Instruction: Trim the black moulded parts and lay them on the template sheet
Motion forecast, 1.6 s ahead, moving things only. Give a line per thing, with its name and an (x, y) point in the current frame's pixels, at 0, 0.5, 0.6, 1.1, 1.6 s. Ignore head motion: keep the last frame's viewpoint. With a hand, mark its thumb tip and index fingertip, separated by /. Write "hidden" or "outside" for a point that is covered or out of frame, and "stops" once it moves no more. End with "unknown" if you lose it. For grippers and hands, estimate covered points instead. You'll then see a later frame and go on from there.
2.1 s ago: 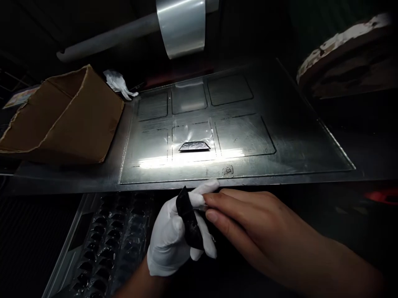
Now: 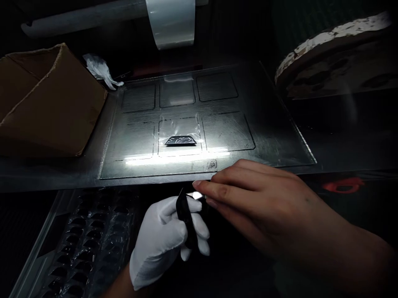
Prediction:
black moulded plastic part: (186, 217) (190, 219) (190, 219) (182, 211) (173, 205)
white utility knife: (200, 196) (200, 193) (200, 193) (215, 190) (205, 205)
left hand: (185, 218)/(202, 205) (194, 217)/(204, 207) (194, 215)/(206, 208) (177, 208)/(189, 194) (167, 203)/(174, 190)
right hand: (217, 200)/(196, 187) (211, 195)/(199, 188) (212, 195)/(201, 188) (224, 198)/(209, 186) (213, 210)/(204, 205)

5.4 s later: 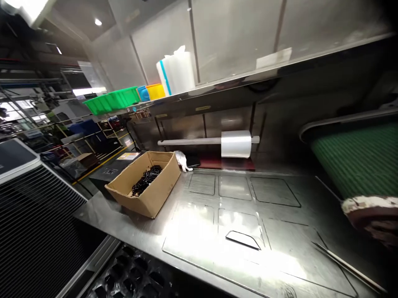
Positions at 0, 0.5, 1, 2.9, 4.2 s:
black moulded plastic part: hidden hidden outside (243, 224) (243, 224)
white utility knife: (348, 267) (348, 267) (348, 267) (386, 289) (357, 270)

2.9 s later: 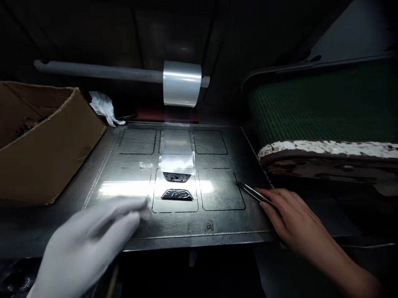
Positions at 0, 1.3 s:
white utility knife: (256, 195) (246, 188)
left hand: (139, 210)/(141, 202) (173, 198)/(179, 195)
right hand: (263, 205)/(257, 192) (265, 202)/(252, 184)

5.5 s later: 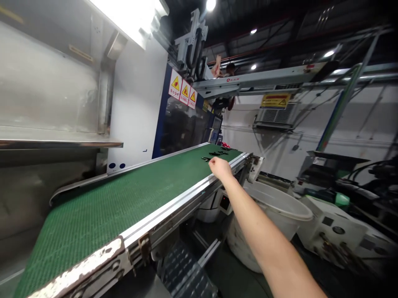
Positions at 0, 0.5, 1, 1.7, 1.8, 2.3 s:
right hand: (207, 163)/(210, 162) (199, 152)/(203, 151) unknown

